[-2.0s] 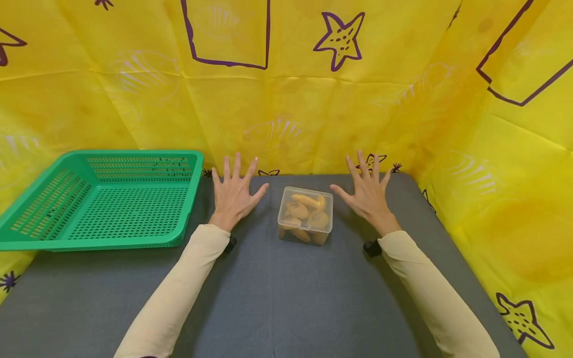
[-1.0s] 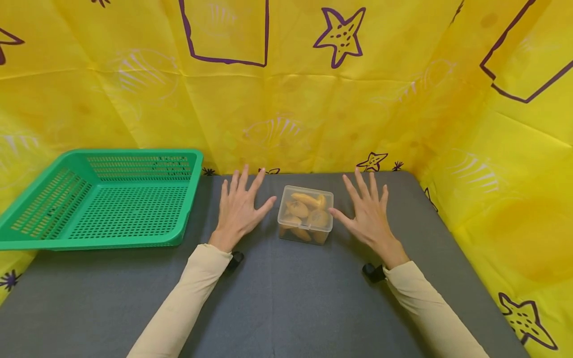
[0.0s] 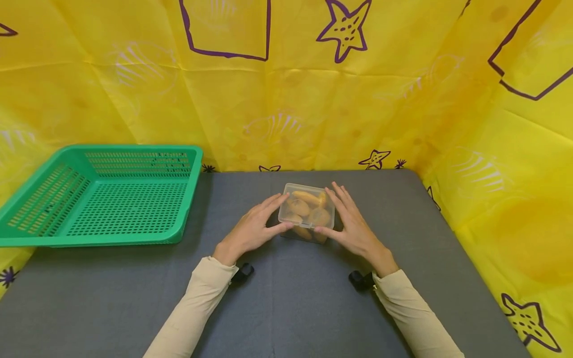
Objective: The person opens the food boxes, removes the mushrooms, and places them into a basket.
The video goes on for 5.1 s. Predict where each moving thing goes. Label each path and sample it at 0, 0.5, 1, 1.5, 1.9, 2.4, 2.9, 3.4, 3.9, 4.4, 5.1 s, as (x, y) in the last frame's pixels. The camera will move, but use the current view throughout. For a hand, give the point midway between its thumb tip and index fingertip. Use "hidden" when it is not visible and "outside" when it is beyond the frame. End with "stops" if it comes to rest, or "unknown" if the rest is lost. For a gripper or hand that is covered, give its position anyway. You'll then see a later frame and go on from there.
left hand: (287, 209) (289, 213) (289, 213) (291, 215) (296, 218) (301, 225) (304, 226) stops

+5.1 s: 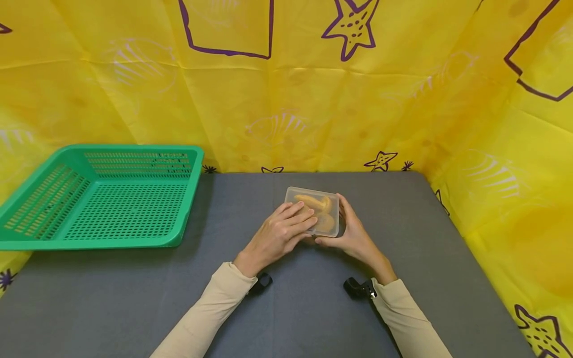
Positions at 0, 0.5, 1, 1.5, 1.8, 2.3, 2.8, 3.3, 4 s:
left hand: (310, 230) (312, 229) (312, 228) (310, 225) (303, 218) (289, 199) (287, 196) (297, 203) (315, 203)

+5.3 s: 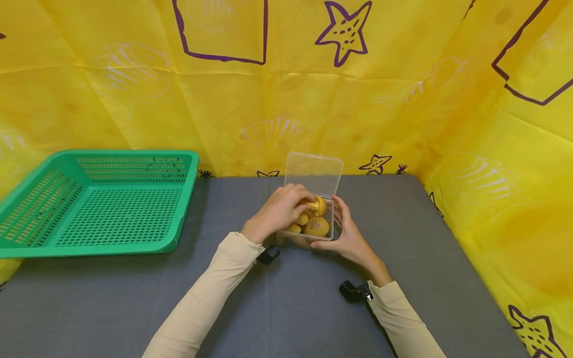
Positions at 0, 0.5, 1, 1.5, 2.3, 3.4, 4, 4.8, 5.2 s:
yellow-brown mushroom: (308, 206) (308, 207) (307, 208) (299, 206) (252, 207) (173, 195) (159, 199) (158, 217) (160, 220)
left hand: (311, 205) (309, 207) (305, 211) (298, 208) (249, 211) (167, 196) (151, 202) (155, 219) (162, 216)

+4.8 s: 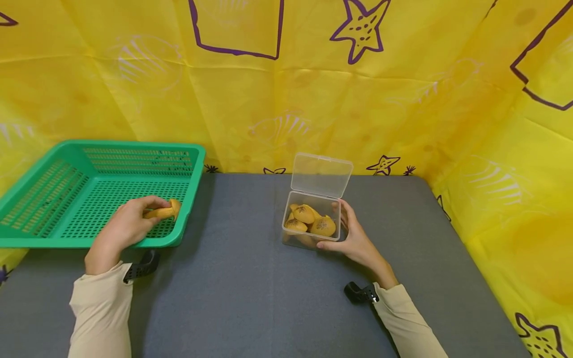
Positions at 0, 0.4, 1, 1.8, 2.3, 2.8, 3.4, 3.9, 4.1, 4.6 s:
left hand: (161, 213) (167, 211) (174, 201) (227, 214) (269, 217) (293, 213) (308, 214) (313, 221) stops

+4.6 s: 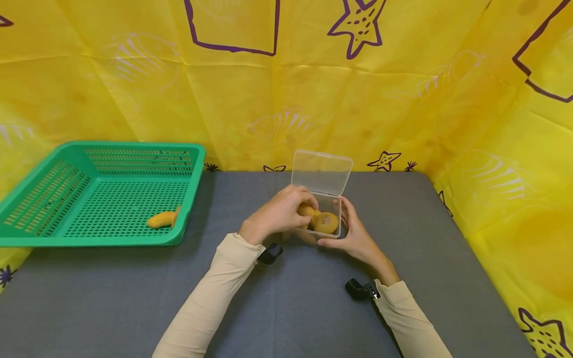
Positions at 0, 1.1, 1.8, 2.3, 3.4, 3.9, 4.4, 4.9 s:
yellow-brown mushroom: (308, 211) (297, 203) (293, 203) (276, 202) (213, 193) (180, 188) (164, 193) (161, 199)
left hand: (310, 216) (294, 201) (289, 204) (272, 204) (207, 195) (174, 189) (157, 195) (154, 199)

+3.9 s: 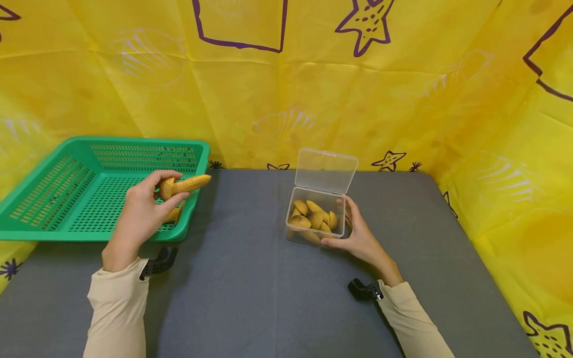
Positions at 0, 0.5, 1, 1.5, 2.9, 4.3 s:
yellow-brown mushroom: (184, 185) (168, 190) (165, 196) (166, 199) (164, 193) (164, 193)
left hand: (178, 186) (162, 191) (158, 195) (159, 199) (176, 190) (251, 204)

